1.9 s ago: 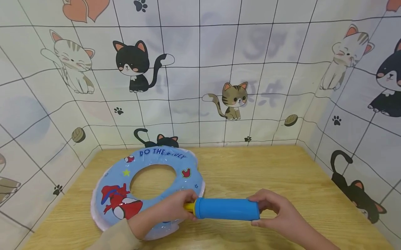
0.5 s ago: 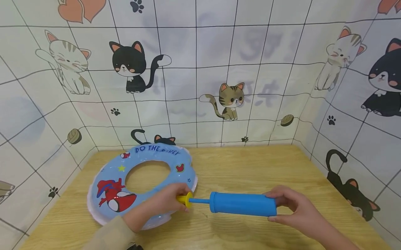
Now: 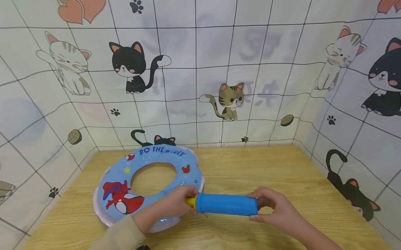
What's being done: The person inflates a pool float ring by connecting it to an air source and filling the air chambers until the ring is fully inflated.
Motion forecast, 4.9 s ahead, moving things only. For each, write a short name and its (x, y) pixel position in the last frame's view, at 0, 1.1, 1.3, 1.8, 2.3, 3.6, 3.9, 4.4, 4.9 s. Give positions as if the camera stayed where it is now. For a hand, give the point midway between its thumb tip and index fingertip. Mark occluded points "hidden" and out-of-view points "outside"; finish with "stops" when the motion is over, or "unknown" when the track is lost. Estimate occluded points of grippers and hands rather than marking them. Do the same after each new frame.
blue hand air pump with yellow nozzle: (222, 204) (246, 205) (242, 205) (227, 203) (223, 201) (241, 198) (230, 200) (227, 201) (246, 198)
blue Spider-Man swim ring: (125, 178) (109, 175) (110, 177) (117, 179) (121, 179) (115, 179) (119, 180) (120, 181) (113, 175)
left hand: (201, 207) (177, 206) (182, 206) (196, 204) (199, 204) (195, 202) (203, 203) (203, 204) (188, 202)
right hand: (251, 207) (280, 205) (275, 206) (257, 206) (253, 202) (272, 197) (259, 200) (257, 201) (280, 198)

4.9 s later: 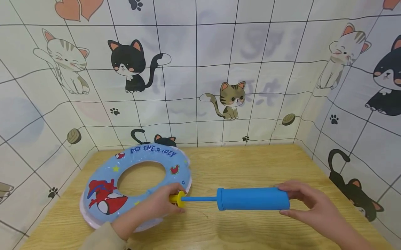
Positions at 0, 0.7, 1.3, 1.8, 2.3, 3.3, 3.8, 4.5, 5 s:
blue hand air pump with yellow nozzle: (247, 199) (245, 199) (230, 202) (244, 200) (259, 198) (231, 206) (228, 206) (249, 201) (239, 204)
blue Spider-Man swim ring: (113, 176) (115, 178) (122, 181) (119, 179) (110, 174) (117, 181) (116, 182) (101, 178) (98, 184)
left hand: (189, 203) (196, 203) (210, 207) (200, 202) (183, 197) (199, 206) (199, 206) (175, 199) (183, 200)
right hand: (282, 199) (279, 200) (261, 204) (277, 200) (295, 198) (263, 208) (260, 209) (282, 202) (270, 205)

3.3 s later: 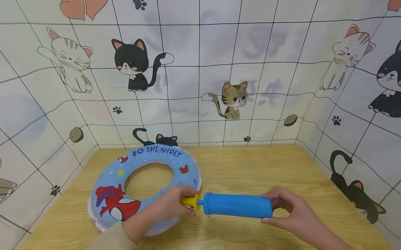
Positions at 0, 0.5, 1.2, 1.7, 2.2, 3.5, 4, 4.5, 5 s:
blue hand air pump with yellow nozzle: (233, 206) (230, 206) (250, 201) (241, 203) (226, 203) (254, 198) (243, 196) (225, 195) (221, 192)
blue Spider-Man swim ring: (119, 179) (119, 181) (103, 176) (101, 182) (108, 185) (102, 177) (110, 178) (116, 180) (116, 177)
left hand: (201, 205) (200, 206) (177, 198) (185, 200) (196, 202) (181, 197) (195, 195) (202, 196) (198, 195)
right hand: (264, 208) (262, 209) (284, 203) (272, 205) (256, 205) (291, 199) (278, 197) (256, 197) (251, 191)

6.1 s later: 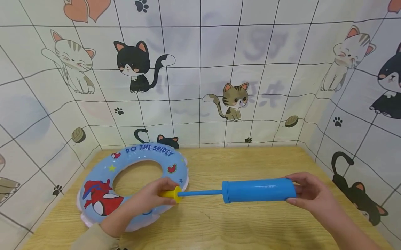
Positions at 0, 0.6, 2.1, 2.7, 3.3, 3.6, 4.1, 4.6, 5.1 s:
blue hand air pump with yellow nozzle: (253, 190) (226, 184) (256, 177) (230, 174) (218, 177) (227, 178) (241, 179) (246, 179) (225, 175)
left hand: (181, 194) (198, 187) (187, 185) (196, 180) (198, 182) (195, 185) (184, 187) (182, 187) (190, 183)
right hand: (288, 188) (257, 183) (286, 174) (258, 172) (246, 173) (253, 175) (270, 177) (274, 177) (252, 173)

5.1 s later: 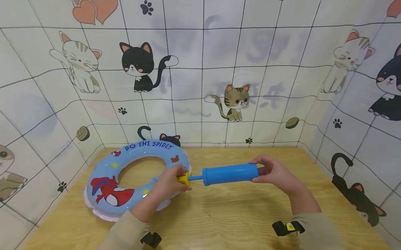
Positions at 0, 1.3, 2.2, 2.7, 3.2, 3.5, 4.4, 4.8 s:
blue hand air pump with yellow nozzle: (226, 174) (231, 180) (244, 179) (234, 178) (220, 179) (218, 179) (217, 176) (232, 174)
left hand: (192, 181) (188, 185) (181, 186) (187, 183) (194, 182) (196, 182) (194, 181) (193, 181)
right hand: (253, 173) (258, 179) (274, 177) (262, 176) (247, 177) (244, 177) (245, 171) (260, 170)

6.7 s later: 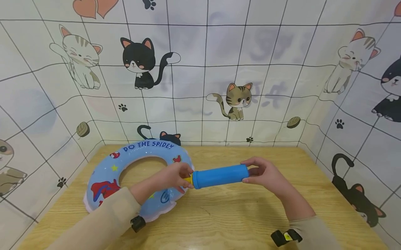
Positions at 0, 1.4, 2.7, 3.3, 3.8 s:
blue hand air pump with yellow nozzle: (217, 176) (253, 173) (213, 179) (237, 178) (251, 178)
left hand: (195, 182) (184, 183) (192, 184) (188, 184) (183, 183)
right hand: (244, 172) (283, 169) (241, 175) (267, 177) (282, 177)

